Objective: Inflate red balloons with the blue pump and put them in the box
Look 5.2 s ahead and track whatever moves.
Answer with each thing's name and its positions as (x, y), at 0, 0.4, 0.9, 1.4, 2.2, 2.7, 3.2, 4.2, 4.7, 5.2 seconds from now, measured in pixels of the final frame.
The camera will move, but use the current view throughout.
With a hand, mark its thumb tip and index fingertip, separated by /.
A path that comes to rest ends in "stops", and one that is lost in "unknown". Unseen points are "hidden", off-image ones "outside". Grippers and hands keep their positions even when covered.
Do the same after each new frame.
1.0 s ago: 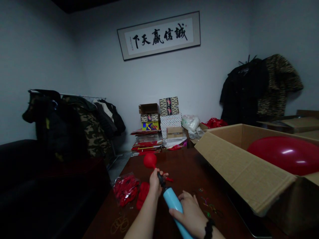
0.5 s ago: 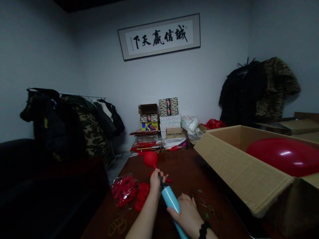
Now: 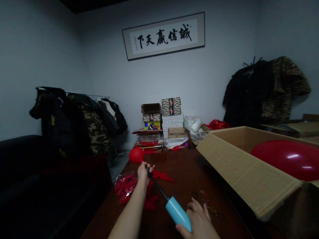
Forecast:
red balloon: (137, 155) (143, 155) (151, 157) (138, 156) (154, 152) (150, 151) (137, 153) (150, 159) (136, 153) (142, 154)
blue hand pump: (174, 209) (173, 211) (171, 202) (173, 217) (170, 203) (171, 207) (174, 217) (170, 206) (170, 217) (171, 208)
left hand: (146, 161)/(146, 164) (151, 163)/(151, 167) (159, 166)/(159, 170) (148, 164)/(147, 168) (160, 164)/(160, 168) (156, 163)/(156, 167) (148, 161)/(147, 165) (159, 167)/(160, 172) (145, 162)/(145, 166) (152, 164)/(152, 168)
right hand: (178, 226)/(184, 218) (174, 222)/(179, 215) (170, 203)/(173, 202) (177, 235)/(182, 228) (169, 204)/(170, 207) (172, 215)/(175, 213) (178, 238)/(186, 231) (170, 210)/(172, 210) (174, 237)/(180, 228) (171, 216)/(176, 214)

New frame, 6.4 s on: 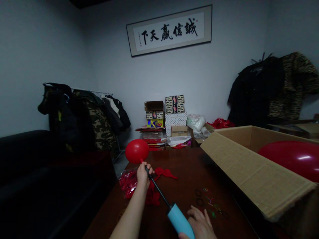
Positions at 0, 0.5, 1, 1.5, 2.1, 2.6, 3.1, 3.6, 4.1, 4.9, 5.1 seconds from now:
red balloon: (137, 151) (138, 149) (151, 154) (158, 154) (158, 154) (159, 154) (149, 153) (135, 156) (155, 157) (137, 159) (139, 158)
blue hand pump: (175, 214) (176, 215) (177, 206) (180, 204) (182, 204) (179, 202) (177, 200) (178, 209) (175, 201) (179, 219) (178, 218)
left hand: (146, 161)/(146, 165) (148, 160)/(148, 164) (161, 167)/(162, 171) (166, 169)/(168, 170) (166, 170)/(167, 170) (166, 169)/(167, 172) (158, 164)/(158, 166) (147, 164)/(146, 166) (162, 170)/(162, 174) (149, 168)/(148, 170) (149, 167)/(149, 170)
right hand: (179, 234)/(186, 226) (179, 235)/(186, 228) (175, 211)/(178, 210) (179, 211)/(182, 210) (180, 211)/(183, 206) (179, 209)/(180, 208) (177, 209)/(181, 207) (180, 225)/(187, 219) (174, 206)/(178, 206) outside/(190, 235) (182, 237)/(189, 238)

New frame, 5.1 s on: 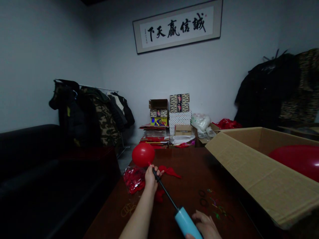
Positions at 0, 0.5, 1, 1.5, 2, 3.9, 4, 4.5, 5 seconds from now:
red balloon: (143, 155) (160, 157) (159, 157) (141, 154) (144, 158) (144, 155) (147, 156) (155, 159) (158, 154)
blue hand pump: (182, 216) (182, 207) (183, 206) (181, 214) (183, 220) (180, 217) (180, 215) (179, 207) (184, 207)
left hand: (153, 164)/(153, 167) (167, 170)/(168, 174) (168, 169)/(169, 174) (153, 164)/(153, 167) (154, 167)/(154, 170) (155, 167)/(154, 170) (157, 168)/(156, 171) (165, 171)/(165, 174) (167, 173)/(169, 172)
right hand: (186, 235)/(192, 236) (182, 211)/(184, 215) (182, 210)/(184, 212) (185, 232)/(191, 230) outside unknown

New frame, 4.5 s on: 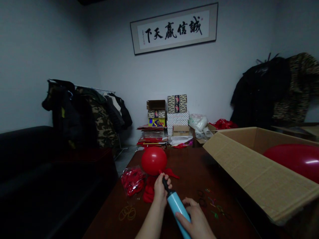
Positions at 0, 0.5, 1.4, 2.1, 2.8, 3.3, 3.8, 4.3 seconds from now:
red balloon: (154, 161) (157, 156) (158, 158) (152, 160) (145, 159) (152, 161) (136, 160) (143, 163)
blue hand pump: (178, 208) (183, 208) (184, 208) (179, 208) (180, 212) (176, 207) (179, 216) (178, 214)
left hand: (164, 172)/(164, 175) (166, 174)/(168, 173) (169, 174)/(169, 176) (160, 168)/(160, 172) (155, 166)/(155, 171) (160, 171)/(161, 176) (148, 167)/(148, 171) (155, 172)/(156, 177)
right hand: (177, 212)/(180, 216) (183, 215)/(187, 216) (184, 209)/(185, 212) (179, 213)/(182, 213) (181, 226)/(187, 224) (177, 213)/(181, 213) unknown

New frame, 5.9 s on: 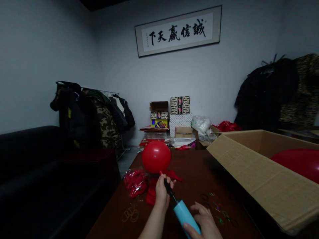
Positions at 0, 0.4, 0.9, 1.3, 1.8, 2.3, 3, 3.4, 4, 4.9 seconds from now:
red balloon: (156, 157) (155, 161) (148, 156) (141, 162) (158, 155) (144, 159) (145, 159) (152, 161) (156, 166) (141, 157)
blue hand pump: (184, 214) (183, 212) (185, 223) (184, 225) (177, 209) (178, 218) (183, 227) (185, 218) (187, 217) (187, 228)
left hand: (164, 173)/(166, 178) (166, 173)/(168, 179) (157, 167)/(158, 172) (154, 169)/(155, 173) (163, 169)/(163, 174) (154, 168)/(154, 172) (153, 168)/(153, 173) (167, 174)/(167, 179) (170, 174)/(170, 179) (156, 168)/(156, 172)
right hand: (184, 224)/(190, 228) (182, 220)/(186, 220) unknown

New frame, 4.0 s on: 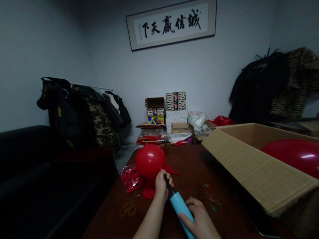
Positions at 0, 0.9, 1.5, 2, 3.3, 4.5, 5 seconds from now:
red balloon: (151, 161) (136, 154) (155, 154) (155, 155) (151, 149) (139, 151) (140, 151)
blue hand pump: (181, 208) (181, 218) (182, 205) (180, 205) (181, 208) (182, 214) (181, 216)
left hand: (164, 168)/(165, 174) (151, 164)/(151, 168) (165, 167)/(165, 172) (166, 167)/(166, 172) (162, 164)/(163, 169) (151, 162)/(150, 165) (152, 162)/(151, 166)
right hand: (180, 213)/(184, 215) outside/(194, 236) (180, 206)/(185, 212) (179, 207)/(180, 203) (179, 211)/(181, 214) (185, 232)/(191, 228) (184, 229)/(188, 230)

